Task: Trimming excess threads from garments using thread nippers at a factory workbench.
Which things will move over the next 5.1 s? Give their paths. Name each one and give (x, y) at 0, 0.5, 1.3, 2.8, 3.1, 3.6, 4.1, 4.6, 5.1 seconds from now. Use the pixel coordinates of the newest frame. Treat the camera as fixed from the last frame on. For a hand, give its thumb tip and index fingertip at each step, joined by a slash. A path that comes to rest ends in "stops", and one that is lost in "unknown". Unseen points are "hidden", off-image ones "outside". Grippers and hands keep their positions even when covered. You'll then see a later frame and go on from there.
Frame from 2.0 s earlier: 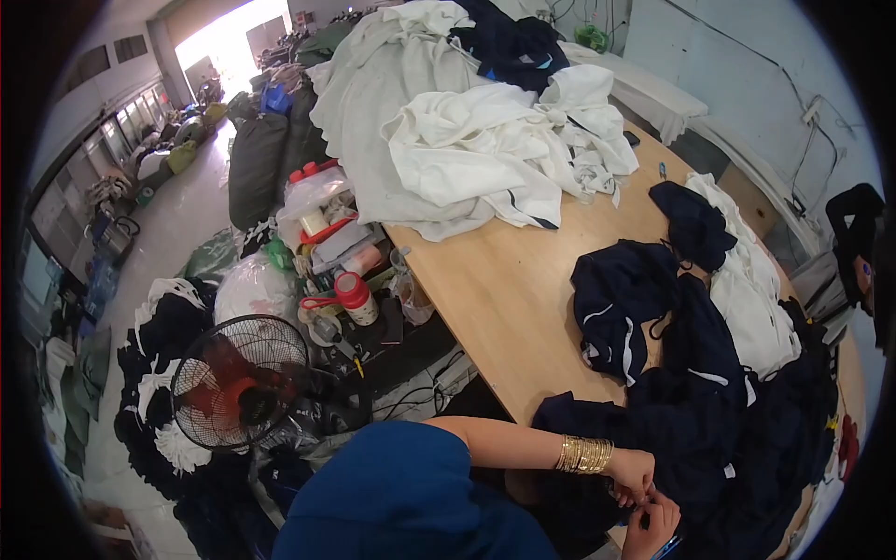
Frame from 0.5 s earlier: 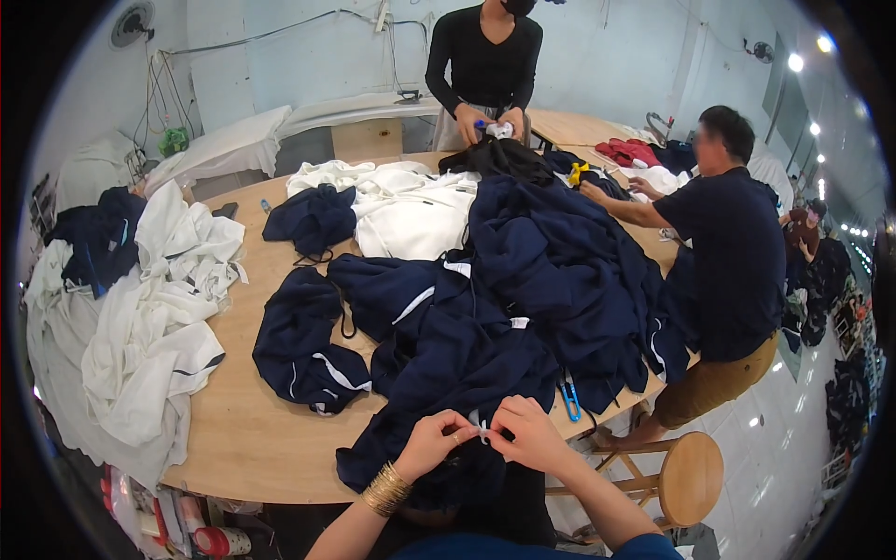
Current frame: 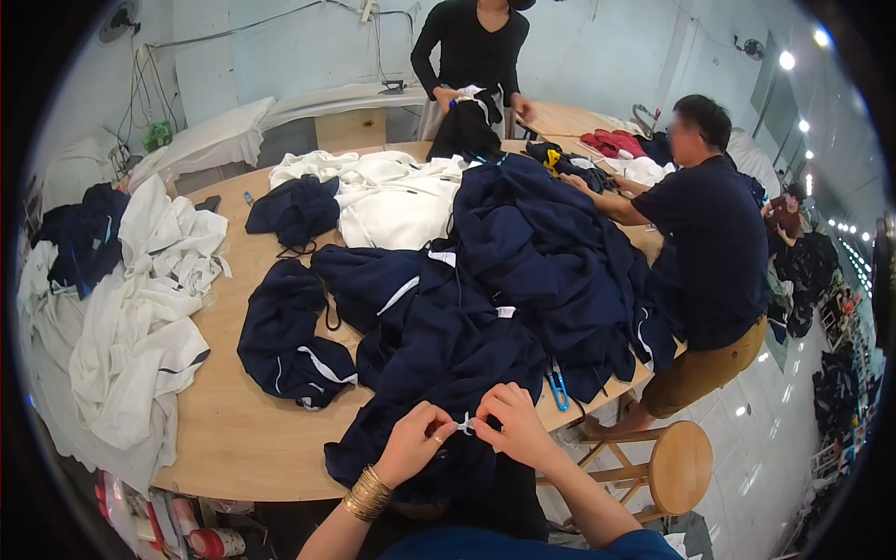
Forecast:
navy garment with blue stripes: (417, 420) (412, 434) (384, 417) (342, 434) (338, 426) stops
left hand: (452, 428)/(445, 426) (443, 429)/(437, 425) (343, 401)/(391, 394) (260, 426)/(243, 398) (302, 440)/(278, 397) stops
right hand: (482, 422)/(491, 418) (487, 405)/(489, 407) (401, 470)/(397, 393) (443, 447)/(446, 414) (448, 445)/(451, 422) stops

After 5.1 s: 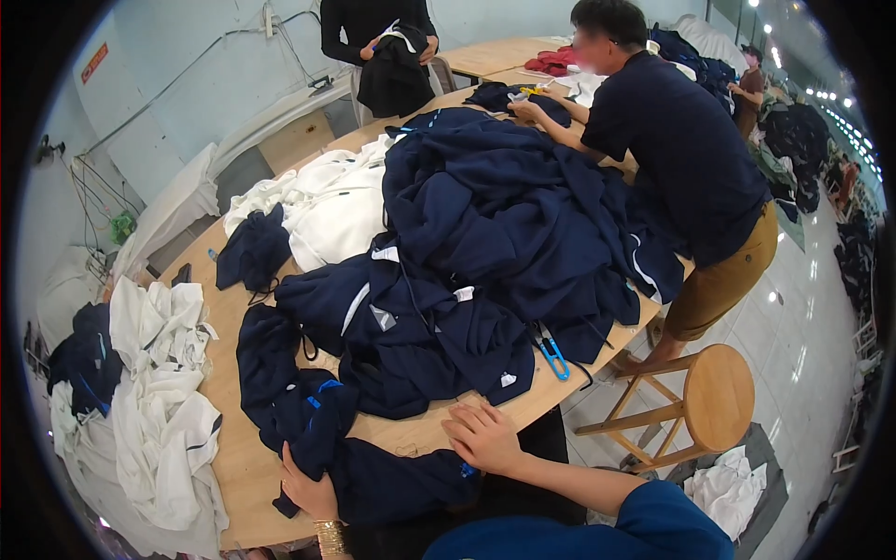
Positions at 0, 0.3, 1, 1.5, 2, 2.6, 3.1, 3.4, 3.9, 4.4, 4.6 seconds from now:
navy garment with blue stripes: (347, 455) (350, 455) (348, 453) (347, 452) (344, 452) (348, 451) (341, 455) (338, 427) (397, 416) (537, 151) (610, 64)
left hand: (319, 473)/(283, 445) (318, 472)/(282, 444) (318, 469)/(283, 441) (316, 466)/(283, 438) (312, 467)/(281, 437) (316, 475)/(290, 449) (287, 480)/(265, 459) (304, 464)/(297, 447) (353, 465)/(354, 445) (281, 458)/(285, 449) (301, 449)/(307, 441)

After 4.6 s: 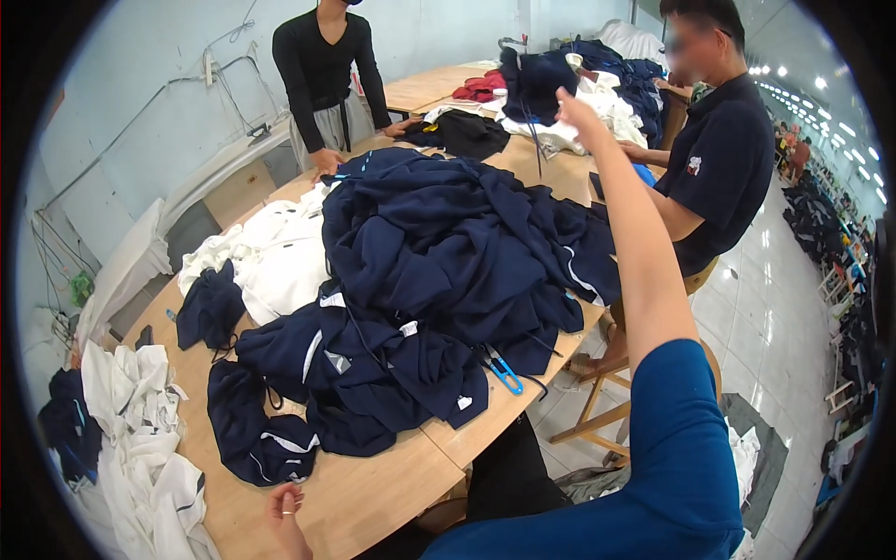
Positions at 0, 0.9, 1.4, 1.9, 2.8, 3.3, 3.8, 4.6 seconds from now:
navy garment with blue stripes: (536, 84) (522, 120) stops
navy shorts with white stripes: (252, 427) (252, 427) (252, 427) (243, 437) (204, 555) (286, 505) (392, 456) (386, 448)
blue thread nippers: (503, 371) (522, 366) (531, 364) (488, 408) (349, 450) (548, 277) (486, 321) (550, 364)
left hand: (285, 494)/(289, 486) (367, 503)/(366, 493) (359, 493)/(358, 482) (283, 412)/(265, 396) (135, 452)/(140, 434) (137, 403)/(149, 402) (326, 398)/(322, 380) (310, 450)/(312, 443)
right hand: (554, 87)/(554, 103) (478, 360)/(473, 355) (536, 374)/(536, 364) (491, 402)/(483, 398) (368, 504)/(355, 478) (527, 325)/(517, 278) (483, 335)/(483, 322) (522, 365)/(525, 368)

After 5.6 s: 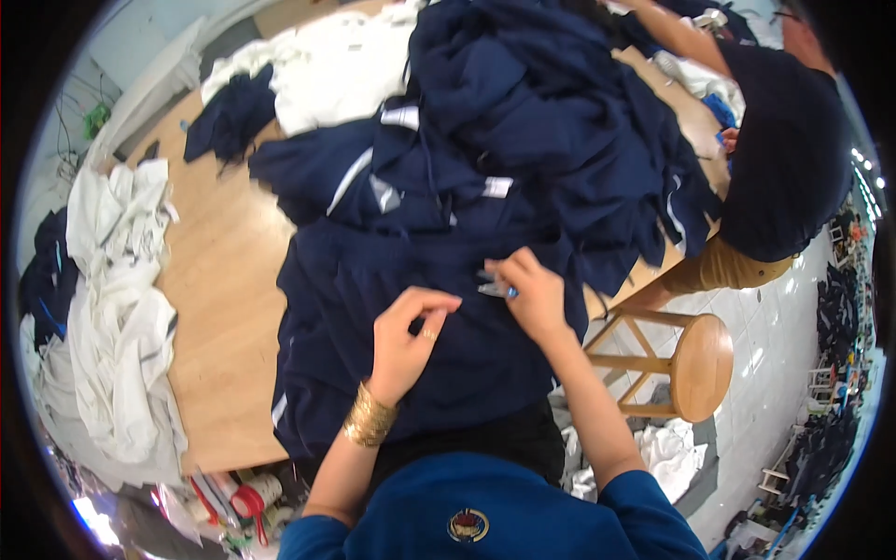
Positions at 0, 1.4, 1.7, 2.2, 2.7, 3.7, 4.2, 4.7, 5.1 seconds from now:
navy shorts with white stripes: (420, 329) (402, 356) (398, 359) (417, 373) (430, 369) (405, 332) (427, 321) (412, 334) (414, 315)
blue thread nippers: (500, 287) (544, 337) (575, 324) (596, 268) (548, 357) (548, 227) (560, 272) (551, 303) (515, 330)
left hand: (442, 308)/(452, 301) (345, 352)/(352, 333) (399, 361)/(396, 332) (437, 356)/(437, 332) (451, 366)/(436, 293) (338, 335)/(329, 300) (364, 360)/(349, 345) (378, 348)/(372, 368) (372, 329)/(391, 326)
right hand: (507, 278)/(493, 267) (546, 321)/(537, 313) (544, 326)/(548, 315) (563, 266)/(569, 256) (508, 345)/(510, 326) (538, 234)/(545, 220) (562, 278)/(563, 260) (549, 305)/(550, 284) (511, 328)/(506, 308)

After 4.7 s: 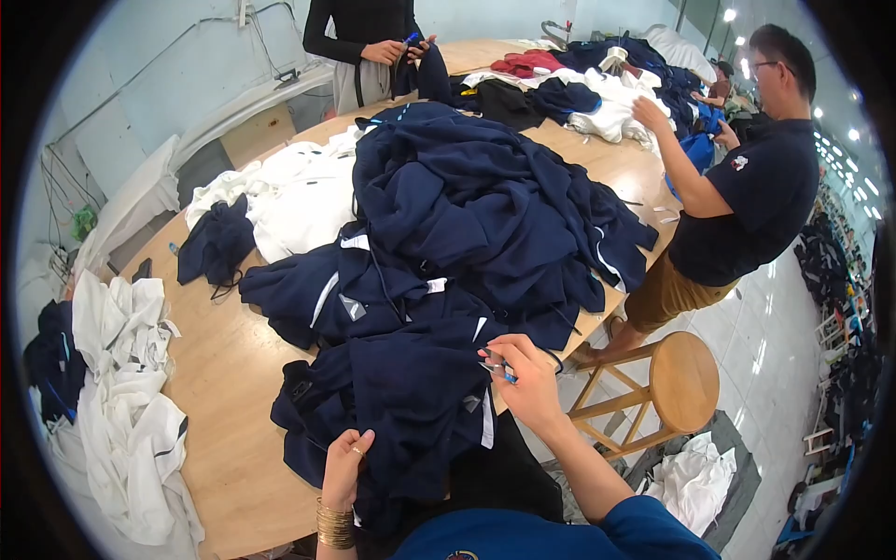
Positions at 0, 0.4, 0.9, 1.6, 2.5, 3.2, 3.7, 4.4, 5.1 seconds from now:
navy shorts with white stripes: (389, 409) (391, 396) (395, 403) (375, 411) (407, 397) (369, 413) stops
blue thread nippers: (500, 367) (474, 394) (469, 409) (469, 427) (409, 450) (471, 421) (473, 426) (464, 412) (448, 427)
left hand: (370, 431)/(368, 449) (361, 415)/(377, 412) (356, 416)/(378, 405) (383, 421)/(397, 403) (368, 435)/(355, 421) (406, 427)/(362, 384) (392, 437)/(347, 386) (403, 436)/(357, 382) (403, 434)/(357, 382)
right hand: (500, 369)/(494, 352) (471, 393)/(462, 377) (459, 404)/(449, 393) (440, 429)/(433, 413) (411, 439)/(400, 427) (443, 413)/(445, 414) (435, 427)/(433, 418) (432, 434)/(440, 417) (435, 440)/(447, 416)

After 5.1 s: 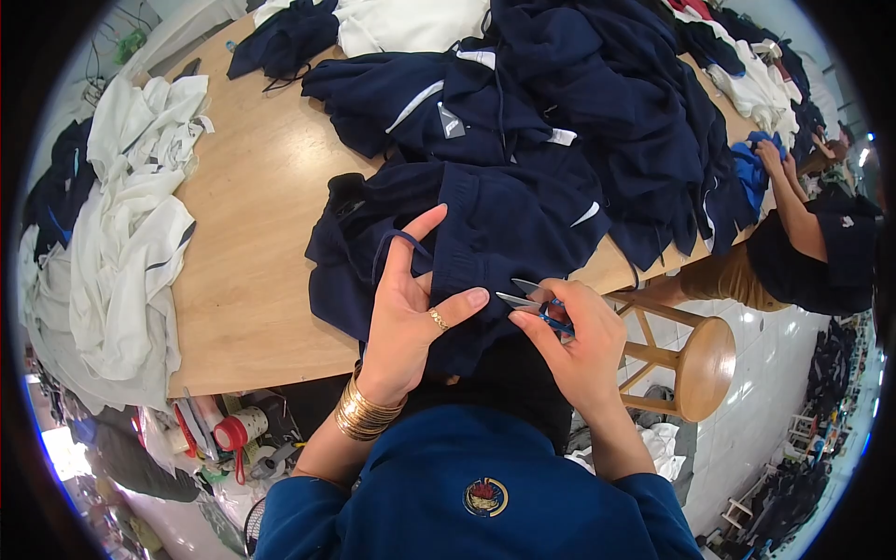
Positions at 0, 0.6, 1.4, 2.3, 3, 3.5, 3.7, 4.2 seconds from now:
navy shorts with white stripes: (448, 256) (450, 255) (476, 243) (451, 254) (451, 254) (448, 253) (465, 253) (482, 242)
blue thread nippers: (535, 305) (539, 307) (510, 286) (538, 301) (540, 298) (566, 296) (536, 325) (491, 319)
left hand: (486, 297)/(442, 210) (492, 295)/(446, 214) (489, 292)/(446, 220) (492, 292)/(453, 214) (497, 292)/(461, 221) (494, 294)/(459, 221) (498, 302)/(469, 227) (477, 304)/(458, 233)
right hand: (513, 316)/(539, 292) (521, 313)/(544, 296) (514, 303)/(534, 295) (523, 304)/(546, 300) (524, 300)/(547, 297) (525, 298)/(542, 283) (512, 304)/(512, 281) (502, 310)/(504, 292)

